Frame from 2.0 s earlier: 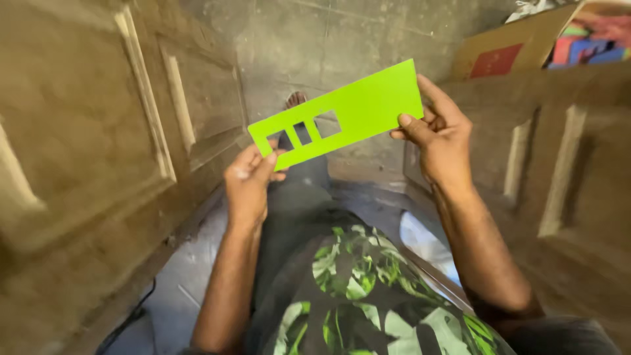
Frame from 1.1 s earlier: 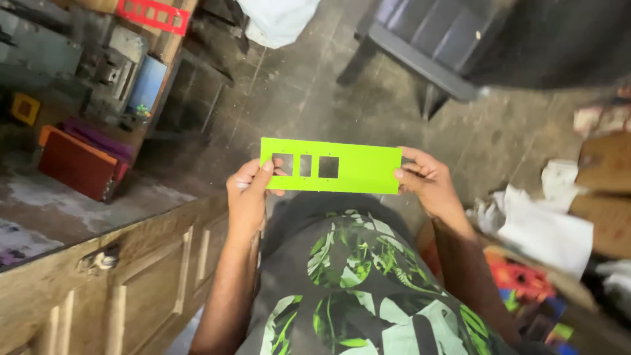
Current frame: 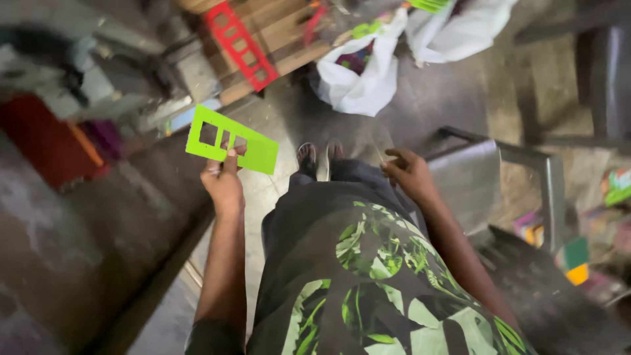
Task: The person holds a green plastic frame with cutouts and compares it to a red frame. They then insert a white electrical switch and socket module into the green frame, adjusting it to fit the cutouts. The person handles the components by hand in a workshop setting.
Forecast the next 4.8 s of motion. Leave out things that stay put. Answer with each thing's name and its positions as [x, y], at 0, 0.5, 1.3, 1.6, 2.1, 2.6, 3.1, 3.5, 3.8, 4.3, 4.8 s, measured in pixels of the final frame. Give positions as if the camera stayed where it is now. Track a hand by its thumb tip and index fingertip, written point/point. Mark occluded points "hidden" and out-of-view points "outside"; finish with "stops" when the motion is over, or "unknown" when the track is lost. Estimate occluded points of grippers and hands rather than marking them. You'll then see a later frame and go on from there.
green plastic frame with three cutouts: [235, 142] [237, 257] [276, 280] [260, 237] [265, 261] [258, 266] [258, 264] [260, 264] [262, 260] [259, 248] [261, 236]
red plastic frame with five cutouts: [240, 46] [240, 46] [264, 82] [286, 151] [292, 237] [280, 234] [278, 230] [282, 229] [283, 225] [279, 199] [259, 235]
left hand: [233, 150]/[227, 137] [238, 266]/[240, 258] [277, 282]/[268, 282] [253, 240]/[245, 238] [267, 262]/[258, 255] [259, 268]/[248, 263] [259, 266]/[248, 262] [261, 265]/[251, 260] [261, 263]/[253, 257] [253, 266]/[246, 252] [244, 276]/[242, 242]
right hand: [385, 165]/[388, 152] [288, 87]/[300, 81] [305, 90]/[298, 84] [324, 112]/[310, 113] [307, 172]/[294, 164] [286, 162]/[272, 153] [283, 157]/[270, 149] [287, 156]/[275, 149] [289, 153]/[278, 147] [295, 138]/[287, 134] [288, 172]/[281, 168]

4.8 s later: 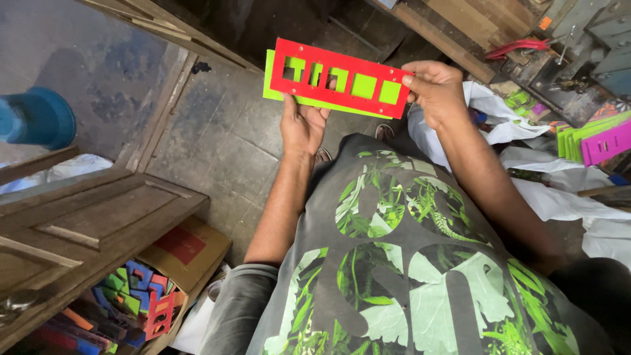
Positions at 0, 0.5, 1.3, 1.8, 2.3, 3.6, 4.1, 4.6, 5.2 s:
green plastic frame with three cutouts: [329, 87] [333, 81] [352, 75] [362, 77] stops
red plastic frame with five cutouts: [340, 79] [335, 79] [352, 74] [362, 76] stops
left hand: [282, 91]/[312, 73] [303, 84]/[320, 70] [290, 77]/[303, 70] [305, 73]/[303, 77] stops
right hand: [406, 78]/[406, 69] [400, 80]/[401, 69] [409, 70]/[404, 65] [411, 71]/[413, 54] [416, 66]/[416, 51] stops

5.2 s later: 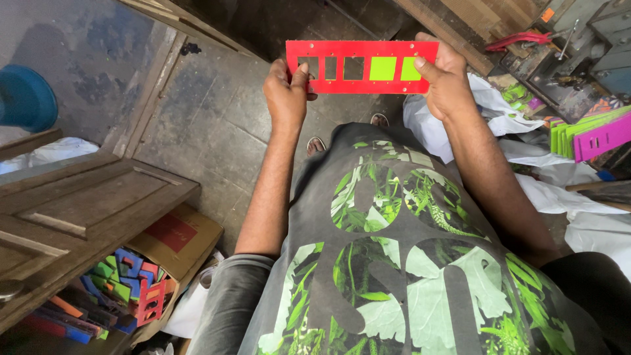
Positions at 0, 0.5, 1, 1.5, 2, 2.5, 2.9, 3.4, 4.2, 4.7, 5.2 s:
green plastic frame with three cutouts: [362, 68] [362, 69] [362, 69] [362, 68] [361, 70] [361, 70] [362, 70] [364, 72] [363, 76] [348, 88] [326, 123]
red plastic frame with five cutouts: [362, 67] [362, 68] [362, 68] [361, 67] [361, 69] [361, 69] [362, 69] [364, 71] [363, 75] [397, 79] [453, 30]
left hand: [304, 64]/[302, 68] [306, 66]/[303, 69] [304, 66]/[303, 69] [305, 66]/[302, 71] [305, 68]/[302, 75] [305, 69]/[303, 74] [306, 70]/[303, 73] [309, 71]/[307, 75] [301, 78]/[307, 77] [302, 93]/[305, 97] [296, 139]/[297, 139]
right hand: [418, 59]/[417, 38] [417, 59]/[417, 38] [418, 59]/[421, 36] [418, 58]/[421, 35] [417, 59]/[419, 35] [418, 59]/[420, 36] [418, 59]/[420, 36] [417, 59]/[417, 40] [414, 63]/[414, 44] [450, 76]/[450, 71] [471, 60]/[468, 56]

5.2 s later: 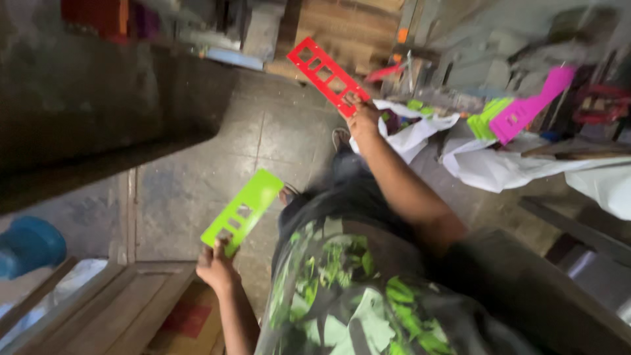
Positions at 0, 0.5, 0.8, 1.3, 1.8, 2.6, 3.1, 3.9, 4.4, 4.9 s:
green plastic frame with three cutouts: [243, 212] [277, 190] [318, 149] [317, 142] [299, 165] [414, 176] [434, 167] [438, 155] [405, 173] [450, 197]
white socket module: hidden hidden hidden hidden hidden hidden hidden [467, 185] [494, 146] [457, 208]
left hand: [218, 240]/[220, 239] [248, 213]/[250, 211] [279, 159]/[279, 155] [283, 144]/[285, 142] [282, 172]/[271, 173] [408, 215]/[398, 208] [415, 216]/[405, 202] [398, 207]/[397, 189] [366, 225]/[365, 207] [396, 238]/[396, 217]
right hand: [357, 95]/[354, 91] [362, 127]/[357, 134] [418, 173]/[414, 172] [418, 228]/[420, 226] [461, 205]/[461, 199] [505, 20]/[510, 14] [541, 23]/[542, 30] [487, 184]/[488, 171] [519, 136]/[496, 139] [451, 222]/[463, 208]

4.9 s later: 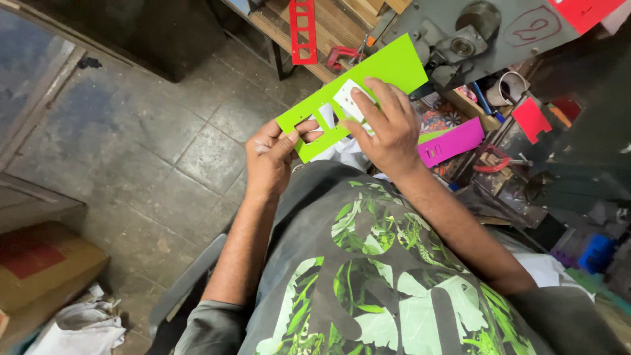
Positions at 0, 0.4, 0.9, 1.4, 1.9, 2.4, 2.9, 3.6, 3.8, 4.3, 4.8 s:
green plastic frame with three cutouts: [352, 98] [391, 118] [398, 116] [355, 140] [336, 183] [358, 164] [394, 127] [372, 121] [373, 117] [374, 124] [378, 123]
white socket module: [353, 101] [390, 121] [397, 118] [354, 142] [334, 185] [356, 165] [391, 129] [371, 118] [371, 116] [372, 127] [372, 126]
white switch module: hidden hidden hidden hidden hidden hidden [438, 140] [353, 128] stops
left hand: [294, 132]/[302, 119] [324, 135]/[333, 123] [335, 128]/[342, 118] [311, 148]/[316, 140] [299, 188]/[302, 179] [323, 173]/[324, 167] [347, 140]/[352, 134] [318, 137]/[326, 129] [316, 135]/[324, 126] [315, 133]/[323, 126] [346, 151]/[335, 96]
right hand: [345, 123]/[357, 93] [395, 142]/[388, 94] [409, 142]/[399, 92] [457, 137]/[460, 134] [453, 84]/[456, 82] [459, 91]/[462, 87] [441, 149]/[455, 144] [361, 152]/[365, 139] [358, 154]/[367, 136] [381, 160]/[376, 100] [380, 151]/[381, 105]

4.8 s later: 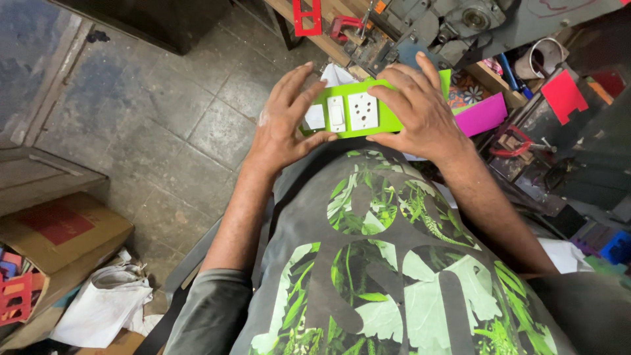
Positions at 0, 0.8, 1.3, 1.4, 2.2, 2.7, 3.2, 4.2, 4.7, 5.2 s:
green plastic frame with three cutouts: [370, 108] [375, 124] [372, 139] [362, 149] [369, 131] [395, 141] [399, 140] stops
white socket module: [363, 111] [369, 125] [361, 148] [360, 151] [366, 131] [393, 142] [395, 144] stops
white switch module: [336, 113] [343, 126] [345, 149] [345, 152] [344, 138] [367, 148] [371, 145] stops
left hand: [335, 139]/[320, 79] [342, 148]/[334, 107] [341, 152]/[339, 139] [339, 151]/[341, 144] [324, 119]/[331, 120] [360, 173]/[355, 128] [366, 169]/[364, 127] [366, 169]/[365, 128] unknown
right hand: [374, 138]/[373, 88] [375, 152]/[381, 102] [384, 153]/[383, 119] [374, 151]/[372, 125] [388, 155]/[377, 103] [429, 168]/[411, 113] [410, 168]/[411, 126] [411, 166]/[410, 126] stops

